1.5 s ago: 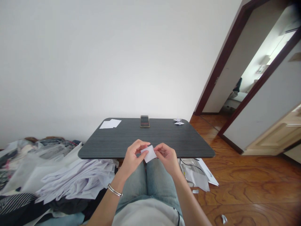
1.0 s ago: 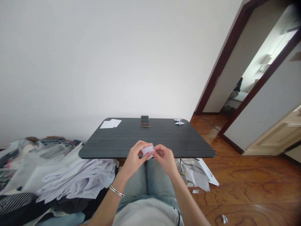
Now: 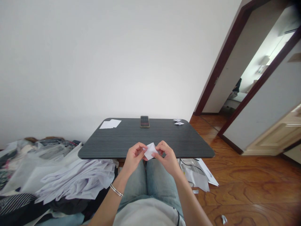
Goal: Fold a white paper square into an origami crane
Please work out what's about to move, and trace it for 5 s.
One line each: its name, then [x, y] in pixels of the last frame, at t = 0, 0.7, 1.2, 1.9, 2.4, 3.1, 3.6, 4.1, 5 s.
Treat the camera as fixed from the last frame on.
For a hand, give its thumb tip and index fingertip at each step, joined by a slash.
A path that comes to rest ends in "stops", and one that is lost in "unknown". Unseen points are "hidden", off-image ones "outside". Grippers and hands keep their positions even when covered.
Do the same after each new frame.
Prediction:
left hand: [149, 150]/[147, 150] [147, 149]/[148, 146] [148, 158]/[149, 151] [150, 158]/[149, 158] [149, 152]/[148, 156] [148, 151]/[144, 147] [145, 150]/[145, 145] [145, 151]/[147, 145] [146, 152]/[150, 148]
right hand: [153, 153]/[154, 154] [150, 157]/[150, 157] [151, 155]/[152, 157] [156, 149]/[155, 142] [156, 148]/[153, 143] [154, 152]/[153, 144] [155, 150]/[152, 146] [152, 151]/[152, 153] [155, 148]/[154, 148]

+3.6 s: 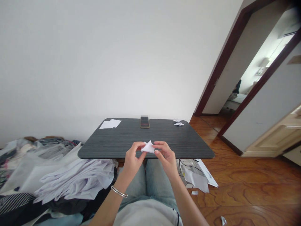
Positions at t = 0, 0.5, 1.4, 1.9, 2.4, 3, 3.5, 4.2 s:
left hand: [146, 150]/[145, 146] [145, 151]/[147, 146] [146, 153]/[150, 149] [150, 155]/[150, 148] [149, 149]/[148, 147] [144, 147]/[144, 149] [147, 148]/[146, 147] [145, 149]/[146, 146]
right hand: [155, 150]/[152, 147] [153, 151]/[152, 153] [155, 148]/[154, 148] [157, 145]/[154, 143] [155, 148]/[153, 146] [153, 150]/[150, 146] [153, 150]/[153, 147] [156, 151]/[152, 149]

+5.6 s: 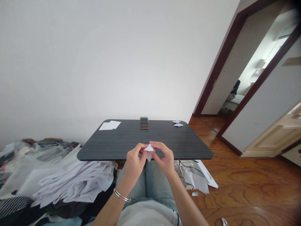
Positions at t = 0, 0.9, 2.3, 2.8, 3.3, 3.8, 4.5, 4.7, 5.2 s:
white folded origami paper: [149, 151] [150, 150] [148, 148] [149, 151] [151, 155] [151, 155] [150, 155] [151, 156] [150, 158]
left hand: [146, 150]/[148, 149] [146, 151]/[149, 147] [146, 148]/[145, 142] [150, 152]/[149, 142] [151, 155]/[153, 142] [147, 153]/[153, 143] [148, 151]/[147, 145] [148, 150]/[149, 147] [148, 150]/[149, 149]

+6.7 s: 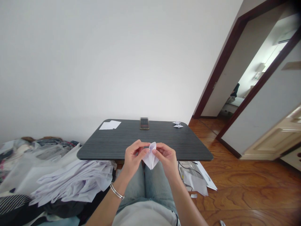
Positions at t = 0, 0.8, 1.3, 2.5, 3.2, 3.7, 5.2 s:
white folded origami paper: [151, 157] [151, 158] [151, 157] [152, 159] [152, 155] [153, 153] [155, 152]

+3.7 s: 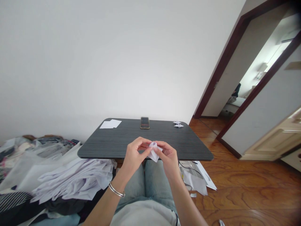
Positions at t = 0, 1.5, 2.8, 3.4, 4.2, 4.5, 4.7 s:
white folded origami paper: [154, 152] [156, 151] [155, 153] [154, 158] [156, 166] [154, 166] [155, 169]
left hand: [153, 148]/[152, 145] [153, 150]/[154, 144] [153, 152]/[156, 150] [152, 154]/[154, 152] [154, 154]/[154, 154] stops
right hand: [155, 148]/[154, 143] [158, 147]/[158, 144] [159, 149]/[157, 149] [157, 152]/[156, 151] [158, 153]/[157, 155] stops

